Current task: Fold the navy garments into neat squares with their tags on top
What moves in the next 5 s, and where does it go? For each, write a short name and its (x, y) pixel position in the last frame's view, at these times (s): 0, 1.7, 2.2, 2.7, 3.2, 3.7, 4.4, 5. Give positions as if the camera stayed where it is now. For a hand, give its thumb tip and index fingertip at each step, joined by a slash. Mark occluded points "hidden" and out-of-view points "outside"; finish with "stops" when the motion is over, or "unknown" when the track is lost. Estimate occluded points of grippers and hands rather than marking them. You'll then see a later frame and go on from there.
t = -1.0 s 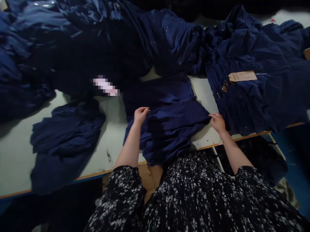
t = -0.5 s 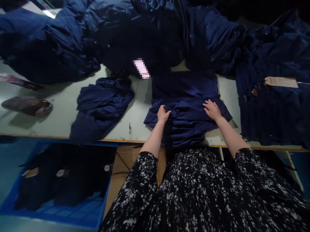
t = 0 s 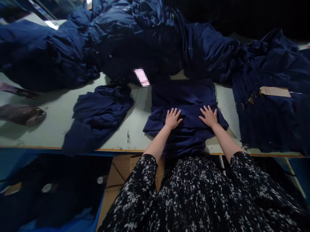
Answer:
left hand: (179, 118)/(179, 111) (167, 107)/(167, 108) (170, 123)/(169, 117) (182, 110)/(184, 109) (168, 110)/(173, 110) (168, 120)/(171, 119) (176, 116)/(174, 114) (171, 109)/(168, 110)
right hand: (200, 116)/(200, 110) (207, 113)/(204, 113) (203, 121)/(206, 117) (194, 113)/(194, 109) (203, 112)/(201, 109) (202, 122)/(198, 121) (192, 114)/(191, 113) (192, 110)/(194, 110)

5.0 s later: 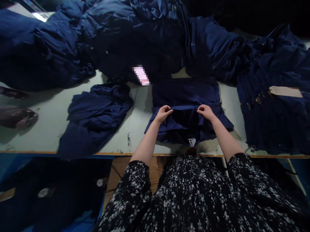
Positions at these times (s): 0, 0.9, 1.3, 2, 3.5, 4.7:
left hand: (174, 109)/(171, 110) (184, 118)/(184, 111) (182, 129)/(184, 128) (192, 143)/(193, 138) (188, 139)/(189, 139) (191, 136)/(191, 134)
right hand: (196, 110)/(198, 110) (191, 118)/(190, 111) (197, 122)/(194, 118) (201, 137)/(197, 136) (194, 137)/(193, 138) (195, 136)/(193, 134)

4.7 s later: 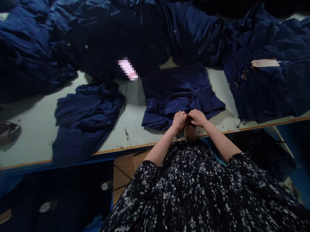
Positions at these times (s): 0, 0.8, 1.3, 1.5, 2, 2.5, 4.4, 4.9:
navy hooded garment with brown tag: (180, 98) (181, 97) (180, 100) (179, 100) (183, 105) (185, 105) (181, 107) (181, 108)
left hand: (187, 121)/(186, 120) (180, 111)/(184, 109) (181, 106)/(179, 99) (174, 95)/(173, 90) (164, 78)/(165, 76) (158, 78)/(158, 75) (146, 103)/(144, 105) (146, 94)/(144, 100)
right hand: (190, 120)/(189, 119) (192, 110)/(187, 108) (187, 105)/(185, 99) (187, 91)/(185, 87) (190, 72)/(189, 73) (190, 72)/(190, 70) (215, 90)/(214, 88) unknown

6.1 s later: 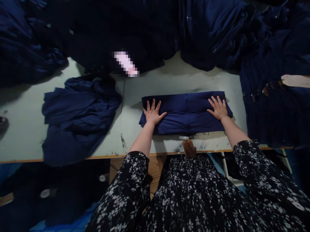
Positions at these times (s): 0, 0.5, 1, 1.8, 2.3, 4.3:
navy hooded garment with brown tag: (186, 113) (187, 113) (187, 113) (186, 125) (185, 124) (187, 117)
left hand: (166, 112)/(160, 101) (167, 137)/(170, 129) (163, 127)/(166, 124) (159, 111)/(163, 108) (184, 123)/(184, 113) (177, 107)/(173, 104)
right hand: (207, 109)/(208, 99) (203, 132)/(198, 127) (207, 125)/(203, 123) (203, 106)/(198, 103) (195, 120)/(192, 112) (200, 128)/(194, 131)

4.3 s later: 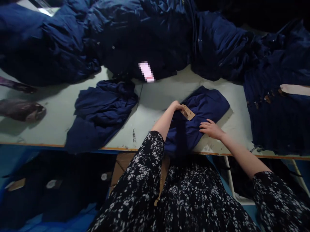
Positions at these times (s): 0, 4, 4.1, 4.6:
navy hooded garment with brown tag: (194, 119) (291, 104) (290, 105) (276, 94)
left hand: (185, 109)/(181, 107) outside outside outside
right hand: (205, 130)/(199, 133) outside outside outside

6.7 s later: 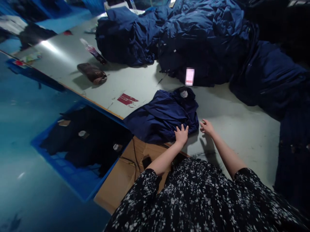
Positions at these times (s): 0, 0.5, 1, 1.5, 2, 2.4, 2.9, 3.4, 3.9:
navy garment with round white tag: (166, 117) (196, 128) (204, 131) (203, 130) (206, 133) (200, 133) (204, 133) (206, 133) (206, 139)
left hand: (185, 133)/(188, 127) (211, 142)/(215, 138) (203, 114)/(197, 101) (195, 111)/(200, 108) (204, 123)/(205, 114) (182, 108)/(181, 109) (190, 105)/(189, 101) (203, 115)/(205, 109) (205, 127)/(204, 124)
right hand: (198, 123)/(201, 120) (231, 129)/(230, 122) (230, 128)/(245, 124) (244, 131)/(241, 125) (208, 130)/(206, 120) (207, 128)/(206, 120) (256, 133)/(257, 132) (230, 132)/(233, 129) (220, 112)/(217, 112)

